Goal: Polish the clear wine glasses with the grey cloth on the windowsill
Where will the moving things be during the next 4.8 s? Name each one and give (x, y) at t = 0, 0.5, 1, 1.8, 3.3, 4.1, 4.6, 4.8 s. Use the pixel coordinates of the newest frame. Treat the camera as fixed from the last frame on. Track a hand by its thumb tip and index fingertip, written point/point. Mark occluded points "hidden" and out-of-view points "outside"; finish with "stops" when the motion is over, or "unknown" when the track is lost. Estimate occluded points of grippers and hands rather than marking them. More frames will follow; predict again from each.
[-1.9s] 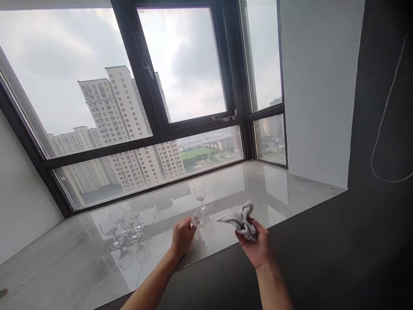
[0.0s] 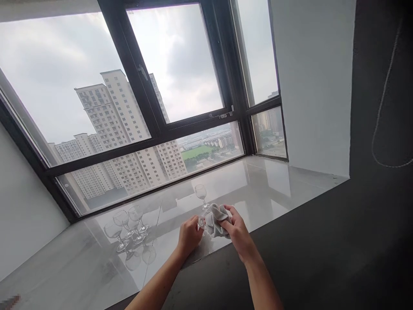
grey cloth: (217, 221) (219, 224) (211, 230) (223, 221) (236, 216) (235, 217) (235, 217) (232, 221)
clear wine glass: (207, 221) (206, 223) (206, 225) (189, 218) (205, 210) (206, 207) (203, 202) (203, 202)
left hand: (200, 223)/(201, 228) (199, 224)/(201, 229) (200, 226)/(205, 225) (195, 213)/(196, 218) (207, 214)/(207, 208) (208, 213)/(209, 213) (194, 218)/(197, 218) (150, 222)/(146, 221)
right hand: (218, 214)/(218, 208) (217, 220)/(217, 208) (211, 227)/(210, 212) (220, 217)/(226, 210) (237, 212)/(239, 208) (235, 214)/(238, 209) stops

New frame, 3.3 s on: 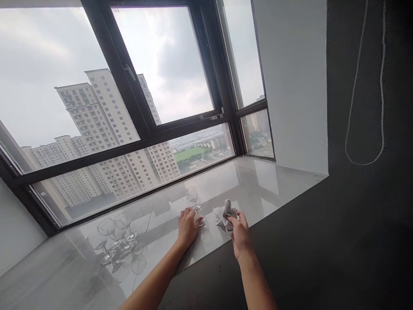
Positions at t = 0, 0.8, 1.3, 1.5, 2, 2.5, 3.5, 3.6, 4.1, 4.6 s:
grey cloth: (226, 218) (226, 219) (226, 219) (223, 223) (220, 223) (223, 219) (217, 222) (216, 222) (206, 227) (216, 220)
clear wine glass: (196, 214) (197, 210) (195, 205) stops
clear wine glass: (123, 238) (123, 238) (123, 238) (123, 238) (123, 235) (193, 222) (194, 223) (194, 224) (194, 225) (191, 221)
left hand: (199, 217)/(199, 211) (199, 216)/(201, 216) (185, 222)/(189, 222) (138, 230)/(134, 229) (133, 237)/(133, 243) (186, 228)/(190, 227) (187, 227)/(189, 231) (187, 227)/(190, 227) (189, 228)/(193, 229) (189, 228)/(193, 229)
right hand: (228, 214)/(230, 209) (226, 215)/(228, 211) (226, 217)/(229, 212) (224, 217)/(227, 213) (220, 218)/(223, 214) (227, 214)/(227, 214) (220, 214)/(218, 214) (219, 214)/(217, 214) (202, 221)/(204, 215) (217, 213)/(220, 211)

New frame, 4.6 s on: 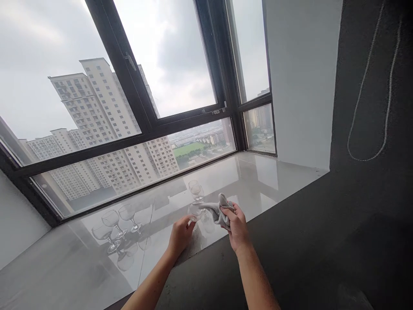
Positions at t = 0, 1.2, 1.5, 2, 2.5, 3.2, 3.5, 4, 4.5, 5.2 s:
grey cloth: (220, 212) (233, 209) (234, 210) (234, 210) (234, 211) (232, 212) (232, 211) (228, 216) (219, 217) (215, 218)
clear wine glass: (195, 213) (206, 206) (206, 209) (206, 207) (201, 204) stops
clear wine glass: (105, 237) (105, 237) (105, 237) (105, 237) (105, 237) (103, 238) (118, 236) (183, 222) (190, 223) (192, 222)
left hand: (193, 220)/(196, 221) (209, 211)/(209, 214) (207, 216)/(207, 214) (207, 214)/(206, 211) (201, 220)/(202, 211) (117, 226)/(105, 231) (130, 232)/(124, 233) (184, 221)/(184, 217) (187, 224)/(188, 219) (189, 224)/(188, 219)
right hand: (222, 205)/(224, 203) (234, 204)/(236, 204) (234, 204)/(236, 204) (234, 205)/(236, 205) (234, 205)/(236, 206) (232, 206)/(234, 206) (232, 205)/(234, 205) (228, 207)/(227, 206) (221, 209)/(219, 209) (218, 209)/(215, 211)

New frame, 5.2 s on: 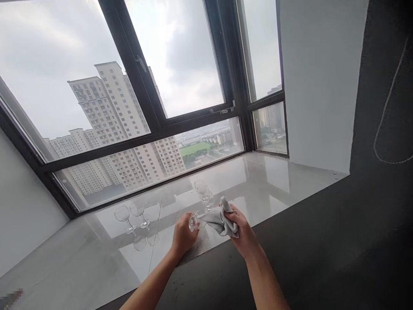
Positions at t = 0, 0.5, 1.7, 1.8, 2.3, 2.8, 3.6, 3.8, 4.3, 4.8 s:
grey cloth: (223, 219) (214, 221) (210, 225) (211, 223) (224, 217) (229, 217) (227, 218) (227, 218) (229, 218) (214, 221)
clear wine glass: (199, 221) (200, 222) (183, 222) (183, 216) (191, 199) stops
clear wine glass: (140, 214) (140, 214) (140, 214) (140, 214) (140, 214) (140, 214) (140, 215) (155, 212) (186, 220) (188, 223)
left hand: (196, 223)/(195, 218) (196, 224)/(198, 218) (188, 215)/(187, 219) (191, 213)/(190, 217) (196, 200)/(194, 201) (184, 206)/(182, 205) (147, 217)/(146, 218) (159, 215)/(160, 217) (182, 221)/(181, 224) (183, 221)/(183, 223)
right hand: (226, 210)/(223, 211) (212, 215)/(213, 212) (208, 221)/(211, 215) (208, 220)/(209, 216) (226, 210)/(226, 213) (231, 209)/(230, 210) (229, 210)/(225, 209) (228, 210)/(226, 210) (230, 209)/(227, 209) (217, 213)/(214, 214)

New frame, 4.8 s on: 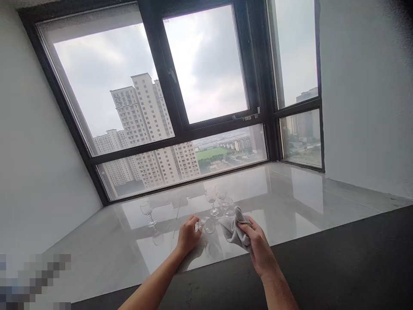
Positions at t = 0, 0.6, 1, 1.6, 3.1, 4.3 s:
grey cloth: (236, 229) (233, 229) (228, 233) stops
right hand: (239, 220)/(235, 221) (236, 220)/(233, 221) (228, 225)/(226, 225) (229, 228)/(227, 227) stops

